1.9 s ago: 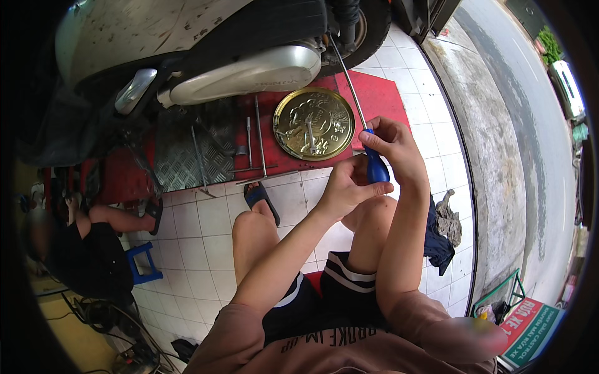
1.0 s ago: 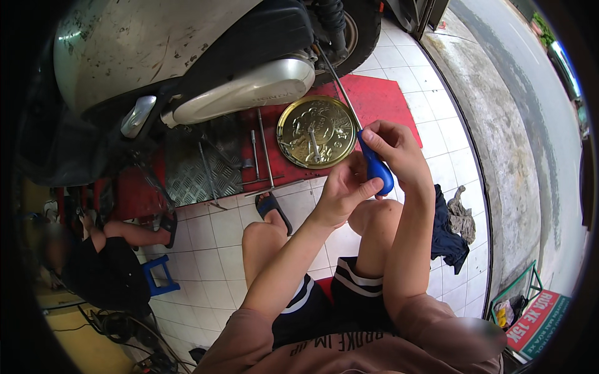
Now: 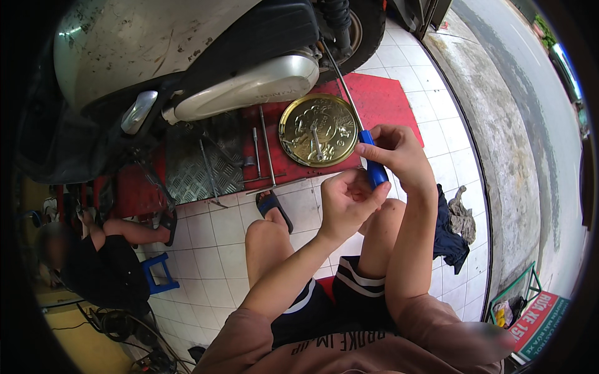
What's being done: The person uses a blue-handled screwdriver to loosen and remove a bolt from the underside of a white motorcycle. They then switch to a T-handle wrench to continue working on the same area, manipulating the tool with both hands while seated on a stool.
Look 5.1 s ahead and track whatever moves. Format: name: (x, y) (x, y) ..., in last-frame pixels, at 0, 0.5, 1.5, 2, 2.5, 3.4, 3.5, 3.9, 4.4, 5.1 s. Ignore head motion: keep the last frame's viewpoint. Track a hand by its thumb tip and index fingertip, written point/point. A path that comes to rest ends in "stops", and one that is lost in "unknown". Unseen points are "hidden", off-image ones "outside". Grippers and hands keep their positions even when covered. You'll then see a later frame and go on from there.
blue-handled screwdriver: (361, 125) (366, 124) (370, 119) (378, 118) (376, 119) (374, 119) (376, 119) (375, 119) (376, 117) (361, 118)
left hand: (386, 186)/(378, 186) (342, 116)/(354, 109) (363, 111)/(373, 110) (382, 133)/(390, 120) (381, 134)/(390, 125) (373, 131)/(389, 122) (373, 129)/(386, 124) (376, 129)/(392, 119) (369, 123)/(382, 123) (346, 116)/(366, 123)
right hand: (359, 146)/(364, 148) (375, 127)/(363, 142) (384, 163)/(393, 156) (387, 148)/(395, 156) (386, 142)/(387, 155) (387, 133)/(379, 149) (382, 140)/(386, 151) (390, 133)/(383, 153) (384, 138)/(386, 146) (379, 130)/(363, 147)

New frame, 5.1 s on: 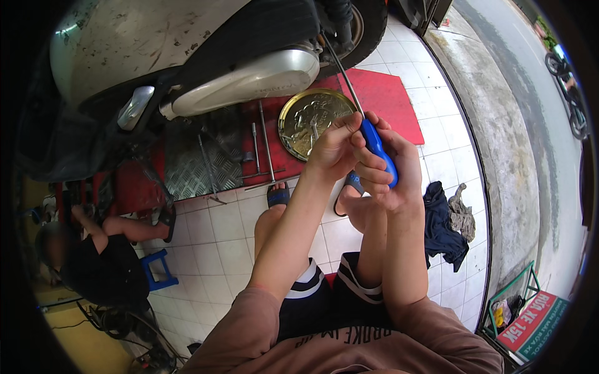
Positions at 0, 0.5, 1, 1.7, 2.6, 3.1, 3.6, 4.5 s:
blue-handled screwdriver: (362, 114) (365, 110) (365, 111) (378, 105) (369, 110) (375, 111) (369, 111) (380, 106)
left hand: (347, 112)/(367, 119) (356, 111)/(377, 118) (354, 117)/(380, 121) (374, 117)/(394, 108) (364, 123)/(384, 108) (376, 127)/(388, 112) (365, 125)/(383, 111) (377, 123)/(395, 111)
right hand: (381, 126)/(364, 143) (384, 141)/(370, 145) (382, 141)/(365, 144) (408, 124)/(401, 133) (383, 160)/(388, 171) (386, 163)/(402, 161) (381, 158)/(380, 158) (407, 130)/(396, 147)

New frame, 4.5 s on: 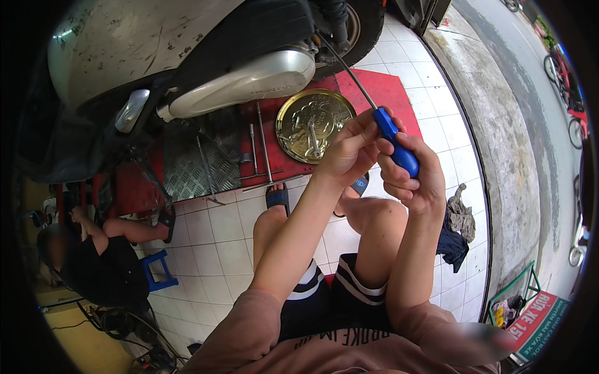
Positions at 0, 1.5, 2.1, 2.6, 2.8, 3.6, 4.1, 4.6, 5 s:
blue-handled screwdriver: (374, 107) (367, 113) (366, 115) (362, 117) (381, 116) (351, 123) (348, 131) (338, 132) (332, 128)
small dark screw: hidden hidden hidden hidden hidden hidden (285, 143) (279, 119) (273, 115)
left hand: (371, 124)/(390, 111) (365, 120)/(380, 111) (361, 121)/(377, 117) (307, 104)/(319, 103) (274, 109)/(283, 108) (273, 146)/(275, 140) (287, 146)/(284, 141) (273, 112)/(275, 112) (265, 112)/(272, 112)
right hand: (402, 131)/(391, 148) (374, 145)/(381, 141) (376, 140)/(372, 153) (369, 139)/(360, 153) (391, 136)/(387, 148) (364, 132)/(370, 138) (360, 137)/(368, 142) (361, 136)/(366, 142) (357, 134)/(360, 140)

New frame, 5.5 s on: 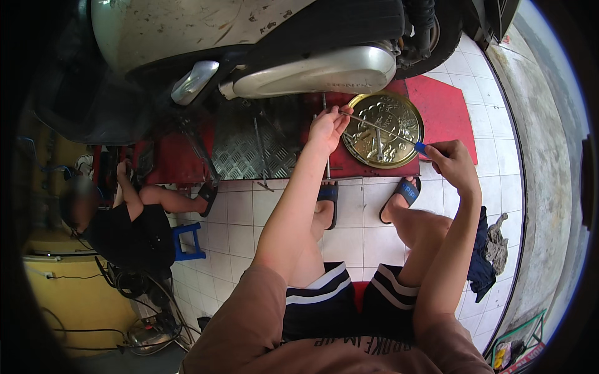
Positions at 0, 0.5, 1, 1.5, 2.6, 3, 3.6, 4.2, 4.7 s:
blue-handled screwdriver: (401, 138) (409, 139) (375, 158) (356, 153) (315, 156) (328, 147) (342, 146) (357, 144) (359, 142)
small dark screw: (341, 111) (330, 102) (296, 84) (305, 65) (310, 55) hidden hidden hidden hidden
left hand: (335, 106)/(340, 106) (322, 98)/(330, 98) (297, 84)/(295, 84) (314, 72)/(298, 59) (318, 67)/(304, 48) (334, 64)/(320, 41) (335, 57)/(330, 46) (344, 128)/(360, 122) (356, 129)/(365, 128)
right hand: (428, 149)/(431, 157) (435, 157)/(434, 146) (398, 192)/(395, 182) (371, 188)/(373, 181) (317, 190)/(322, 182) (334, 181)/(336, 179) (355, 174)/(360, 172) (371, 156)/(349, 165) (357, 173)/(353, 182)

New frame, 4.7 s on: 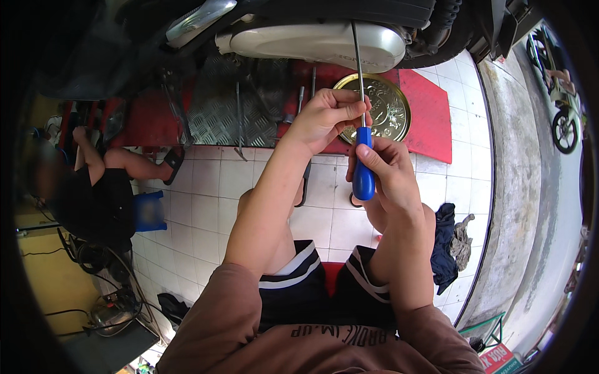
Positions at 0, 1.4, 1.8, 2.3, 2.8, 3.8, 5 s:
left hand: (361, 103)/(369, 104) (362, 127)/(372, 111) (360, 132)/(371, 118) (363, 133)/(375, 124) (362, 129)/(377, 125) (369, 129)/(381, 122) (368, 133)/(384, 125)
right hand: (360, 146)/(351, 156) (360, 148)/(351, 154) (371, 140)/(355, 152) (374, 142)/(356, 147) (378, 142)/(357, 156) (378, 139)/(361, 154) (381, 151)/(357, 162)

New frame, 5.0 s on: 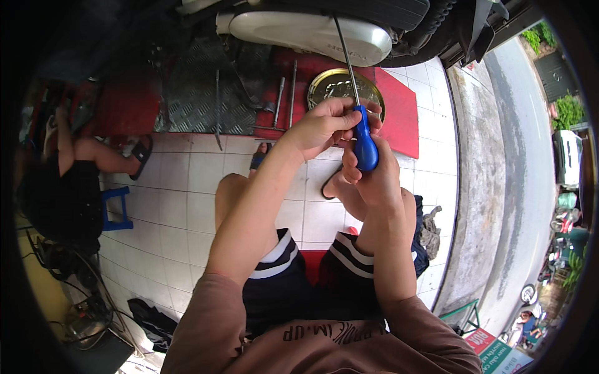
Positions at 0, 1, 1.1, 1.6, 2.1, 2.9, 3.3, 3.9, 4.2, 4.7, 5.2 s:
blue-handled screwdriver: (357, 98) (368, 94) (365, 95) (366, 96) (367, 97) (367, 95) (374, 94) (371, 95) (383, 93) (374, 91) (365, 93)
left hand: (365, 114)/(376, 109) (371, 113)/(378, 113) (369, 113)/(377, 112) (368, 113)/(378, 113) (369, 114)/(378, 112) (368, 113)/(377, 114) (374, 111)/(384, 111) (382, 106)/(386, 113) (377, 110)/(393, 114) (373, 102)/(380, 111) (367, 101)/(361, 109)
right hand: (373, 132)/(351, 142) (369, 136)/(356, 142) (367, 136)/(355, 141) (366, 136)/(356, 140) (367, 137)/(357, 142) (369, 136)/(358, 141) (370, 134)/(367, 133) (379, 131)/(364, 135) (407, 129)/(402, 143) (379, 124)/(370, 141) (370, 117)/(357, 132)

